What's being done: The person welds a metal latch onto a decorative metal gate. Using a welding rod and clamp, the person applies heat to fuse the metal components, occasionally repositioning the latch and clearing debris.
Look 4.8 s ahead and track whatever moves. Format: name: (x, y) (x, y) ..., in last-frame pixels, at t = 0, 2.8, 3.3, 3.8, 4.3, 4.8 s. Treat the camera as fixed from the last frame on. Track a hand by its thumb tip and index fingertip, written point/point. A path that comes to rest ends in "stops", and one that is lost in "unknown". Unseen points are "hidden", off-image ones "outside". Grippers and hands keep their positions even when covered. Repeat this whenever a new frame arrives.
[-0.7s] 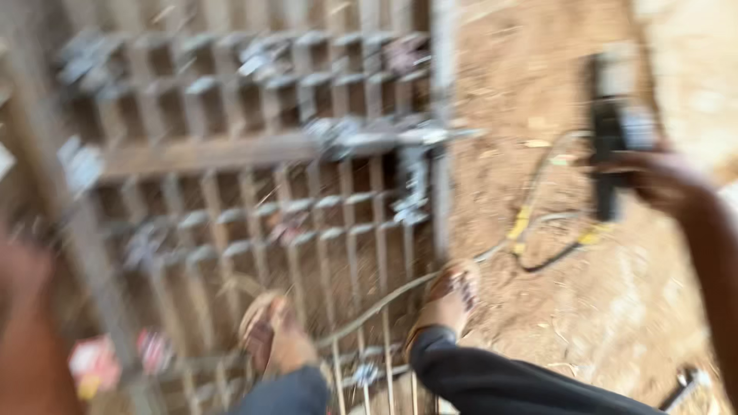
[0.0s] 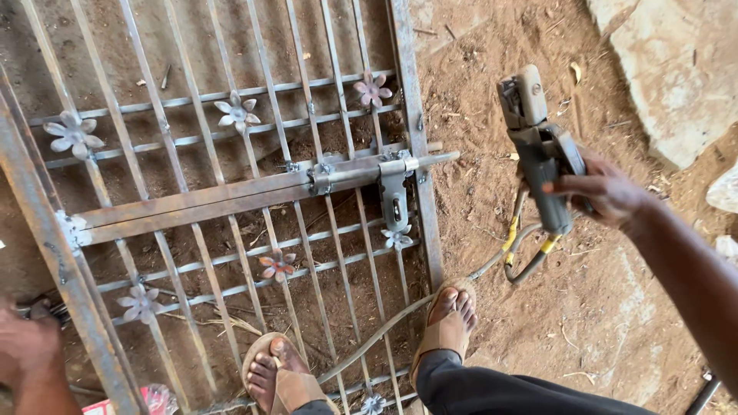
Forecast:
welding electrode holder: (540, 150) hidden hidden (545, 145) (462, 218) (439, 227)
welding rod: hidden (79, 322) (167, 253) (85, 307) (274, 249) (267, 259)

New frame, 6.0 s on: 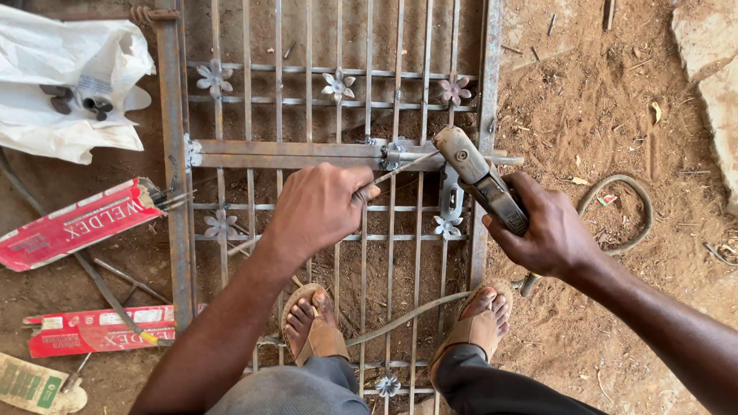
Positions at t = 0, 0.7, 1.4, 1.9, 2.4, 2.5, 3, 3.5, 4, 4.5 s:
welding electrode holder: (482, 182) (694, 207) (660, 361) (652, 338) (647, 346) (645, 348) (644, 348) (641, 346) (638, 350) (650, 399)
welding rod: (352, 194) (585, 88) (606, 154) hidden hidden hidden hidden hidden hidden hidden
sliding bolt latch with slotted hasp: (451, 175) (451, 175) (451, 175) (451, 175) (451, 175) (451, 175) (451, 175) (451, 175) (451, 175) (466, 146)
small metal latch staple plate: hidden hidden hidden (457, 176) (486, 160) (494, 156) (564, 131) stops
left hand: (366, 188)/(361, 194) (363, 41)/(367, 29) (428, 169)/(425, 165) (443, 187)/(437, 185) (457, 186)/(447, 183) (458, 186)/(448, 183) (448, 185)/(441, 186) (440, 192)/(432, 193) (441, 192)/(433, 196) (462, 174)/(455, 176)
right hand: (495, 220)/(504, 193) (696, 236)/(648, 212) (680, 325)/(664, 318) (671, 296)/(660, 296) (668, 310)/(655, 303) (666, 314)/(654, 304) (667, 309)/(652, 303) (664, 306)/(650, 301) (662, 307)/(647, 303) (657, 365)/(648, 348)

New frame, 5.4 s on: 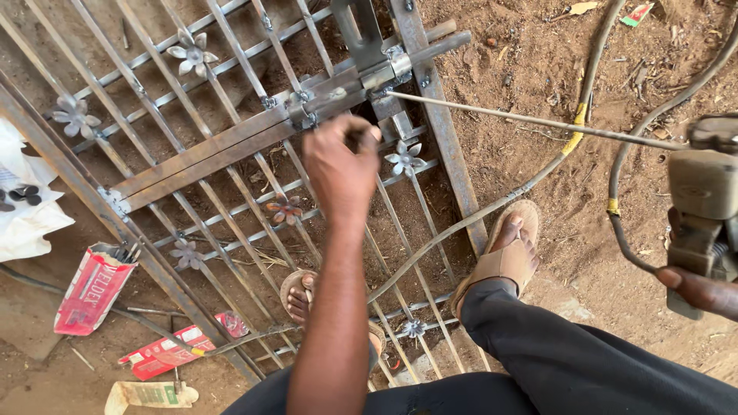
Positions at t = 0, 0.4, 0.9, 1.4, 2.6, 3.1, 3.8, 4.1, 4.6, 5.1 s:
welding electrode holder: (703, 213) (687, 209) (675, 199) (677, 197) (696, 192) (630, 239) (623, 234) (641, 236) (670, 218) (693, 189)
welding rod: (536, 121) (524, 125) (510, 115) (509, 112) (525, 96) (497, 152) (496, 151) (517, 154) (520, 136) (525, 109)
left hand: (372, 131)/(364, 128) (394, 138)/(382, 140) (395, 139)/(384, 144) (397, 137)/(386, 146) (398, 136)/(387, 146) (397, 134)/(385, 147) (398, 136)/(387, 150) (393, 137)/(378, 145) (397, 131)/(383, 145) (402, 138)/(359, 130)
right hand: (660, 280)/(676, 234) (657, 282)/(665, 241) (648, 264)/(665, 217) (639, 271)/(657, 219) (645, 240)/(654, 219) (599, 291)/(643, 200) (588, 280)/(624, 207) (604, 299)/(638, 215) (626, 291)/(666, 218) (639, 261)/(668, 215)

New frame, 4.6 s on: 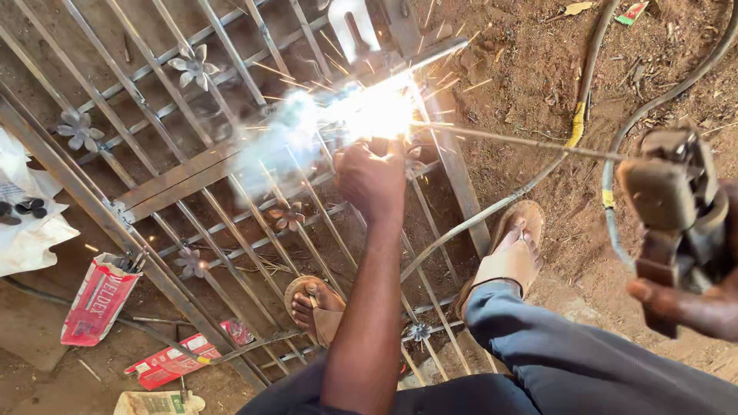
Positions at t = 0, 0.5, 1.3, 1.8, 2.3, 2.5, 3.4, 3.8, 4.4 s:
welding electrode holder: (671, 219) (693, 190) (676, 215) (709, 135) outside outside outside outside (684, 288)
welding rod: (519, 141) (523, 114) (510, 136) (522, 67) (620, 77) (644, 28) (648, 43) outside (702, 32)
small metal latch staple plate: hidden (394, 126) (393, 131) (393, 129) (468, 45) (504, 11) (545, 29) (554, 18) (488, 153)
left hand: (397, 138)/(384, 152) (402, 145)/(360, 137) (401, 144)/(338, 126) (314, 130)/(302, 134) (136, 152)/(142, 155) (196, 144)/(198, 150) (292, 121)/(291, 124) (538, 47)/(522, 59) (476, 153)/(472, 159)
right hand: (629, 293)/(667, 219) (642, 263)/(669, 216) (642, 287)/(656, 224) (660, 240)/(678, 225) (688, 241)/(706, 238) (701, 246)/(720, 246) (671, 224)/(734, 194) outside (669, 283)/(698, 269)

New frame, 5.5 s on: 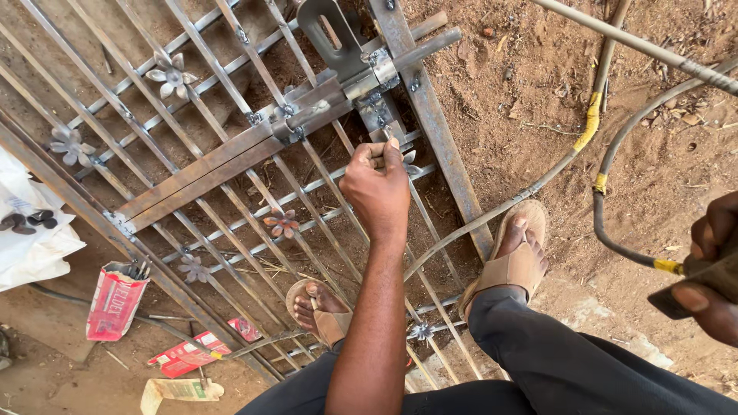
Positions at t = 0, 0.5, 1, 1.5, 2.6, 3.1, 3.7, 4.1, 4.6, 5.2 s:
welding electrode holder: (698, 288) (705, 269) (708, 260) (706, 264) (705, 268) (700, 257) (702, 251) stops
welding rod: (640, 44) (616, 55) (619, 53) (677, 24) (683, 23) (671, 19) (641, 28) (647, 26) (652, 33) (652, 35)
sliding bolt latch with slotted hasp: (352, 67) (352, 67) (352, 67) (347, 59) (371, 94) stops
left hand: (390, 144)/(390, 152) (389, 145)/(389, 155) (387, 147)/(386, 152) (297, 21)/(285, 0) (386, 163)/(373, 169) (387, 163)/(373, 172) (385, 165)/(374, 172) (385, 165)/(371, 156) (392, 148)/(361, 140) (391, 143)/(362, 128)
right hand: (663, 282)/(700, 254) (653, 283)/(704, 268) (651, 278)/(703, 251) (665, 272)/(708, 240) (662, 271)/(707, 240) (659, 261)/(698, 232) (660, 267)/(700, 241) (655, 272)/(690, 243) (653, 277)/(696, 249) (646, 275)/(690, 256)

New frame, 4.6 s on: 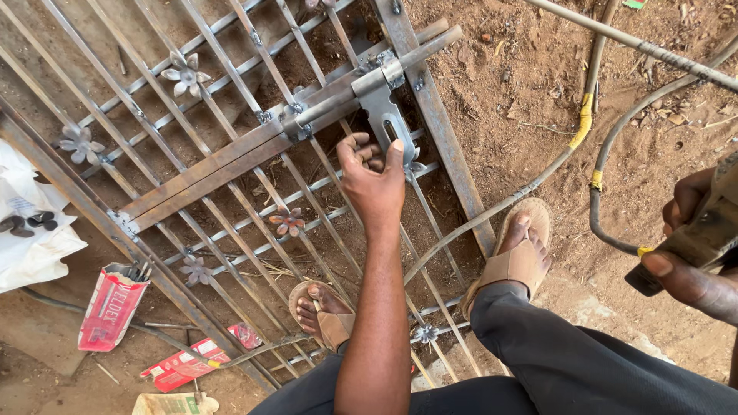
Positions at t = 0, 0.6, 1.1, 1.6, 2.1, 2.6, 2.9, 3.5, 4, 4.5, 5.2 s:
welding rod: (634, 43) (634, 44) (635, 46) (637, 48) (645, 45) (662, 37) (655, 40) (649, 41) (650, 45) (664, 46) (662, 38)
sliding bolt latch with slotted hasp: (374, 98) (374, 99) (374, 99) (375, 99) (376, 99) (367, 89) (363, 78) (363, 78) (363, 78) (363, 78) (378, 101)
left hand: (398, 148)/(369, 140) (397, 144)/(370, 130) (397, 143)/(370, 130) (396, 143)/(362, 131) (389, 156)/(385, 156) (352, 111)/(358, 115) (386, 146)/(379, 144) (393, 139)/(385, 140) (393, 138)/(386, 142) (337, 101)/(344, 113) (395, 166)/(396, 166)

